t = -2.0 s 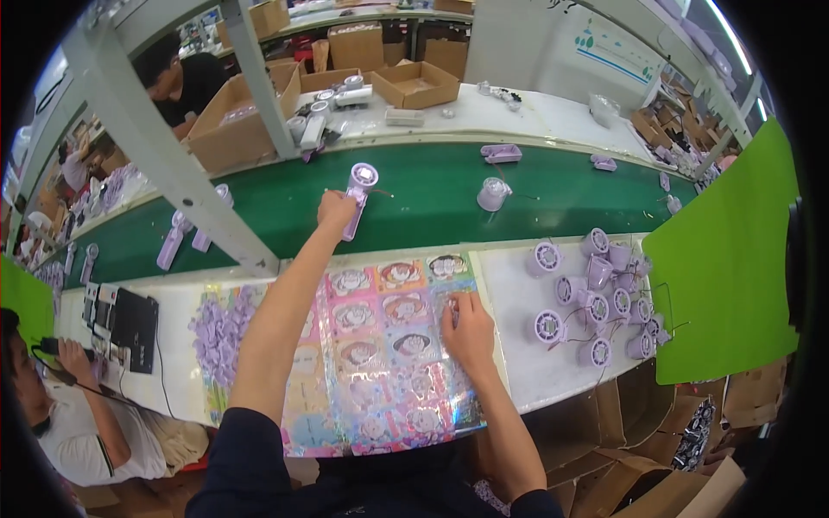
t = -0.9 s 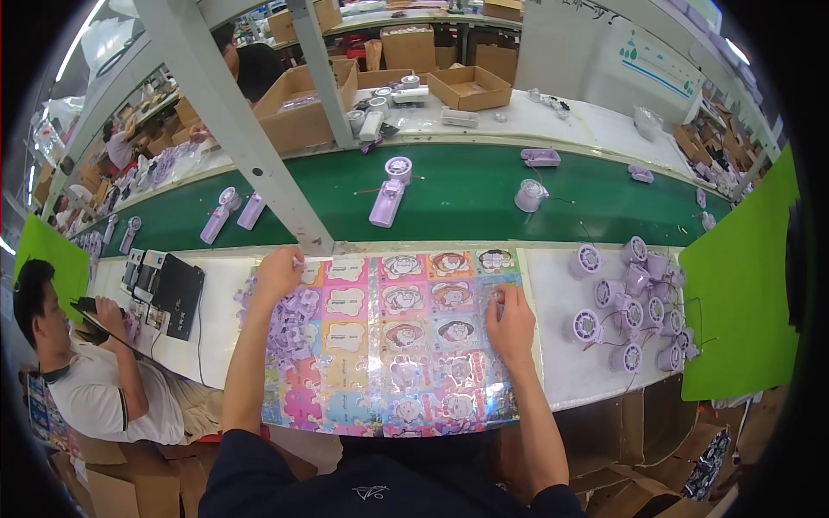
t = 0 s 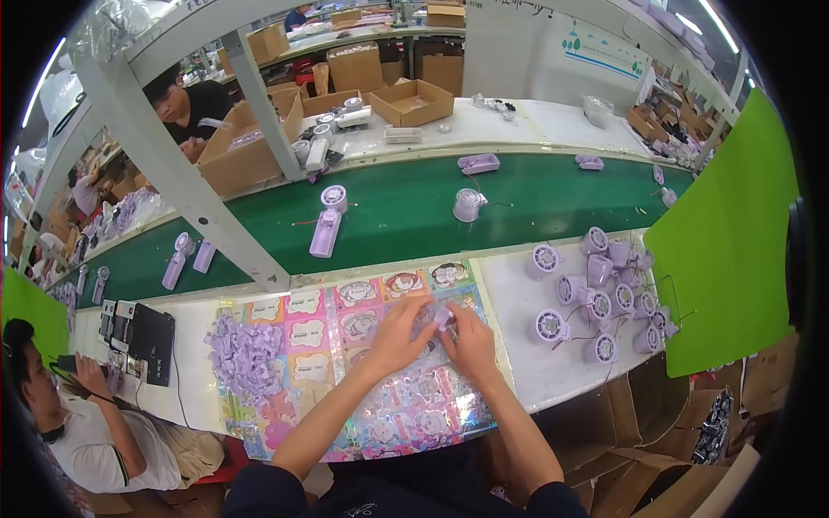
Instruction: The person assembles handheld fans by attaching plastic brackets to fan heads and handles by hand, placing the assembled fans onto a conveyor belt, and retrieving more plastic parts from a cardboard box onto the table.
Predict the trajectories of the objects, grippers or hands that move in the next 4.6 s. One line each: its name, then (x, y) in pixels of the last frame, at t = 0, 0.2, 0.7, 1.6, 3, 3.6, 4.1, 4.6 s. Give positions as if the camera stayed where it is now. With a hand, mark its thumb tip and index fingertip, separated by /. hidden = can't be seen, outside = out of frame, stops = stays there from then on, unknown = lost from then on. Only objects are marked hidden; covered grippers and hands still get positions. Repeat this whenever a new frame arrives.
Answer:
purple fan head: (468, 205) (468, 205) (468, 205) (502, 186) (422, 222) (415, 232) (393, 247) (332, 229)
purple fan handle shell: (478, 163) (478, 163) (478, 163) (478, 163) (478, 163) (478, 163) (478, 163) (435, 164)
small purple bracket: (440, 316) (448, 313) (467, 261) (456, 250) (440, 271) (437, 277) (440, 269) (401, 242)
left hand: (428, 327)/(430, 304) (376, 333)/(381, 315) (347, 323)/(350, 314) (448, 220)/(458, 198) (430, 282)/(427, 265) (428, 280)/(427, 274) (430, 272)/(428, 269) (396, 248)/(391, 247)
right hand: (438, 331)/(448, 307) (441, 323)/(455, 302) (457, 272)/(469, 257) (450, 260)/(463, 241) (440, 280)/(442, 261) (437, 287)/(437, 272) (441, 276)/(443, 265) (430, 194)/(435, 167)

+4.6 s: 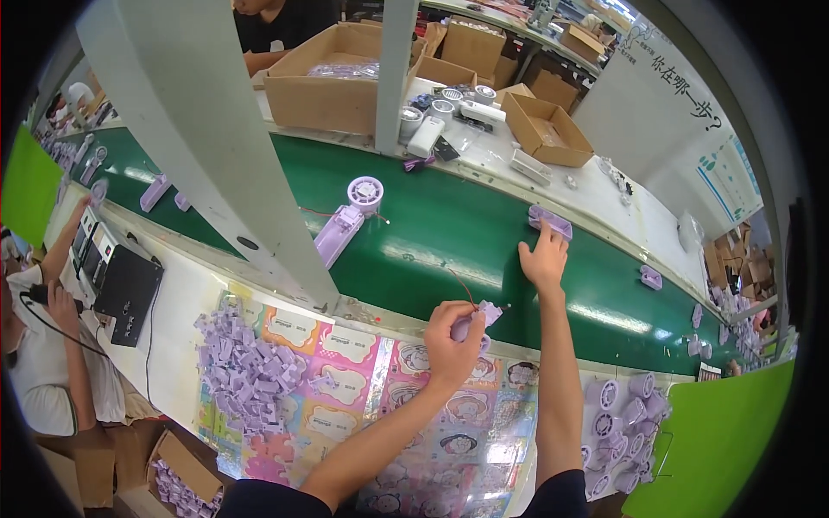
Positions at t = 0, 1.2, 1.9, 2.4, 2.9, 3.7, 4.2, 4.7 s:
purple fan head: (469, 329) (514, 464) (485, 478) (478, 472) (488, 376) (441, 215) (447, 220) (449, 219)
purple fan handle shell: (549, 221) (476, 422) (443, 449) (439, 452) (446, 365) (413, 261) stops
small purple bracket: (490, 312) (524, 459) (462, 471) (457, 463) (461, 373) (430, 236) stops
left hand: (481, 315)/(475, 311) (464, 434)/(506, 397) (428, 463)/(455, 429) (438, 465)/(458, 432) (449, 379)/(461, 353) (426, 241)/(417, 237) (428, 243)/(411, 235) (434, 238)/(428, 243)
right hand: (523, 247)/(543, 220) (491, 463)/(528, 437) (470, 472)/(496, 455) (474, 470)/(493, 451) (487, 419)/(512, 402) (478, 417)/(487, 411) stops

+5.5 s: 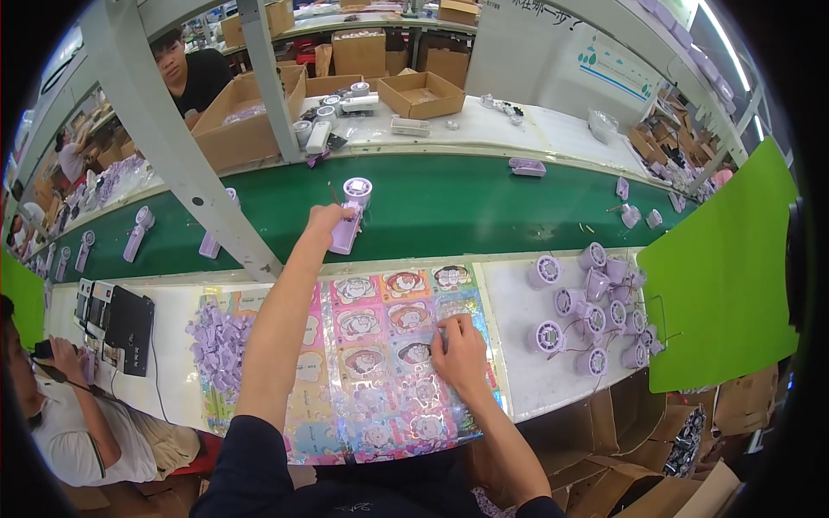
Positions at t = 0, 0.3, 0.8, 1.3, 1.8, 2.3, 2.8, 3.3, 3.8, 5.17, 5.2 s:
purple fan head: (358, 190) (355, 189) (353, 183) (350, 182) (337, 184) (311, 190) stops
purple fan handle shell: (345, 232) (344, 232) (342, 229) (341, 225) (332, 227) (297, 236) stops
small purple bracket: (352, 208) (351, 207) (349, 202) (346, 203) (336, 204) (307, 211) stops
small purple bracket: hidden hidden hidden hidden hidden hidden (266, 327) (328, 315) (328, 303) (308, 313) (308, 313)
left hand: (353, 211)/(349, 214) (351, 209)/(349, 214) (348, 206)/(348, 209) (344, 205)/(340, 209) (323, 201)/(319, 195) (289, 285)/(289, 277) (262, 329)/(263, 319) (322, 314)/(318, 305) (326, 315)/(322, 309) (312, 310)/(309, 286) (314, 311)/(312, 286)
right hand: (438, 336)/(443, 327) (438, 335)/(442, 328) (439, 335)/(443, 327) (440, 335)/(444, 328) (438, 335)/(442, 327) (437, 334)/(443, 326) (439, 334)/(444, 327) (435, 335)/(440, 324) (467, 209)/(470, 192) (543, 276)/(555, 259) (541, 278)/(552, 258)

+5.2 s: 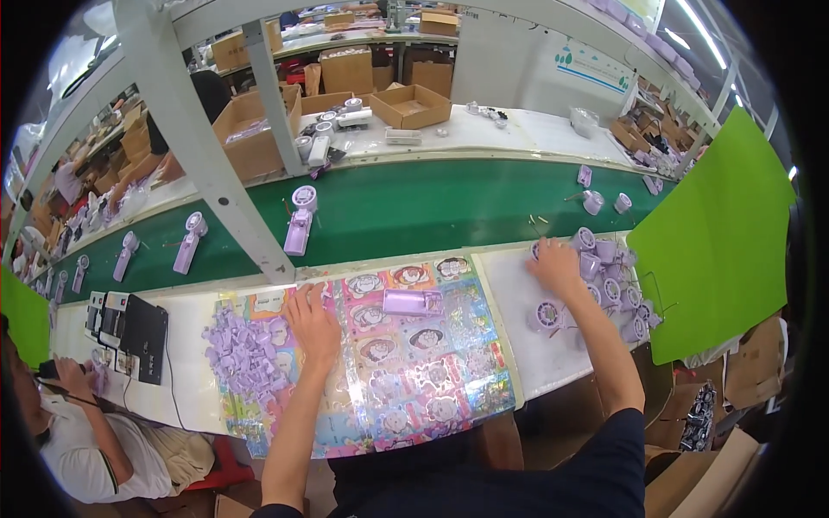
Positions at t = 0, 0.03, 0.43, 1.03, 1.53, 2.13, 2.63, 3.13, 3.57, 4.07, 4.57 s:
purple fan handle shell: (412, 302) (412, 302) (420, 303) (421, 332) (422, 330) (385, 247) (365, 230) (366, 234) (363, 232) (367, 233) (356, 229)
purple fan head: (543, 251) (543, 253) (473, 309) (467, 333) (464, 329) (419, 217) (378, 190) (374, 191) (370, 191) (371, 191) (362, 189)
left hand: (322, 309)/(318, 286) (323, 310)/(321, 286) (407, 318)/(413, 280) (417, 355)/(423, 312) (434, 333)/(430, 314) (398, 242)/(391, 231) (368, 214)/(357, 218) (365, 217)/(357, 221) (359, 211)/(353, 215) (369, 218)/(361, 221) (359, 215)/(352, 217)
right hand: (535, 262)/(545, 245) (533, 264)/(542, 245) (500, 319)/(480, 310) (466, 347)/(450, 329) (464, 340)/(446, 328) (471, 321)/(477, 312) stops

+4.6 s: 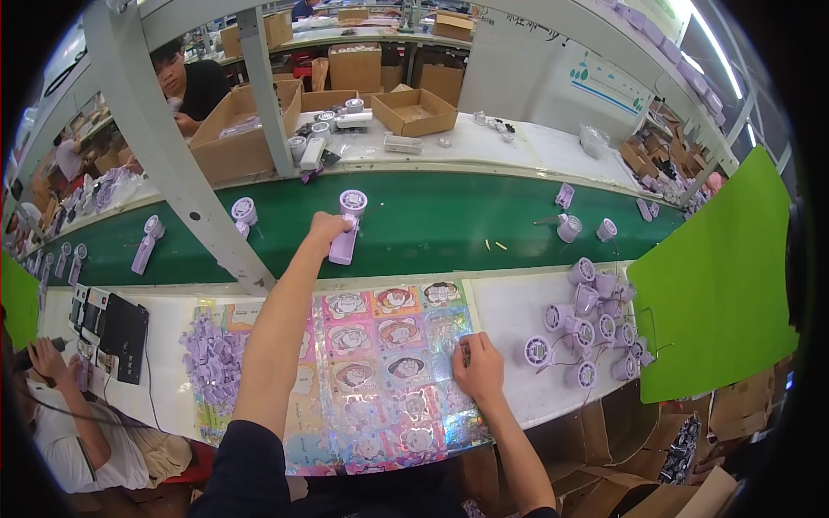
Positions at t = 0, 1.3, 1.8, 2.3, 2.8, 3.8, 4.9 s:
purple fan handle shell: (343, 243) (265, 245) stops
purple fan head: (352, 202) (294, 208) stops
left hand: (351, 224)/(344, 225) (393, 304)/(394, 291) (375, 368)/(374, 351) (369, 372)/(369, 360) (292, 366)/(277, 347) (286, 373)/(281, 362) (300, 380)/(298, 376)

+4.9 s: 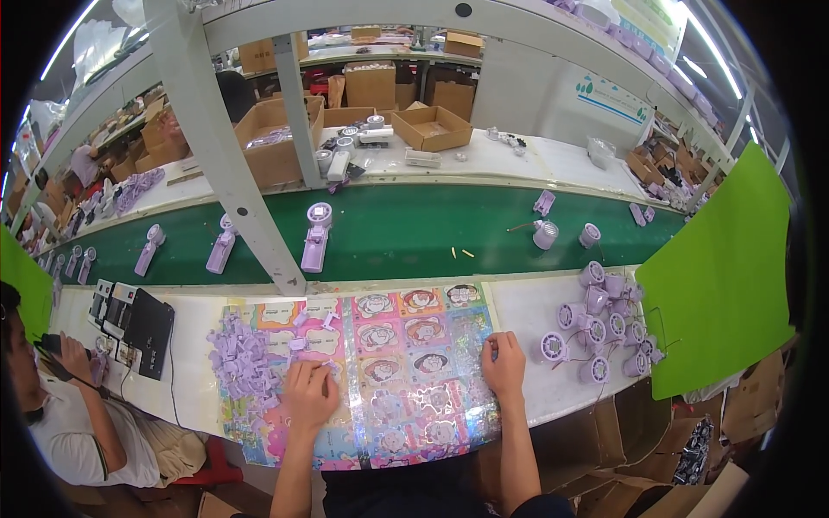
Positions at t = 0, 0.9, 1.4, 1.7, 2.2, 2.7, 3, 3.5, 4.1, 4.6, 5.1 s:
purple fan head: (545, 234) (545, 234) (537, 220) (530, 220) (496, 241) (421, 326) (436, 333) (439, 335) (445, 331) (432, 360) (424, 375)
small purple bracket: (325, 369) (328, 379) (318, 387) (317, 389) (325, 383) (329, 379) (329, 378) (433, 387) (458, 345) (455, 356) (445, 366)
left hand: (328, 376)/(326, 372) (337, 378)/(327, 375) (329, 383)/(320, 380) (326, 384)/(317, 381) (332, 377)/(323, 376) (337, 375)/(327, 374) (340, 377)/(330, 373) (425, 377)/(429, 383) (457, 329)/(453, 318) (450, 356)/(444, 350) (436, 364)/(433, 361)

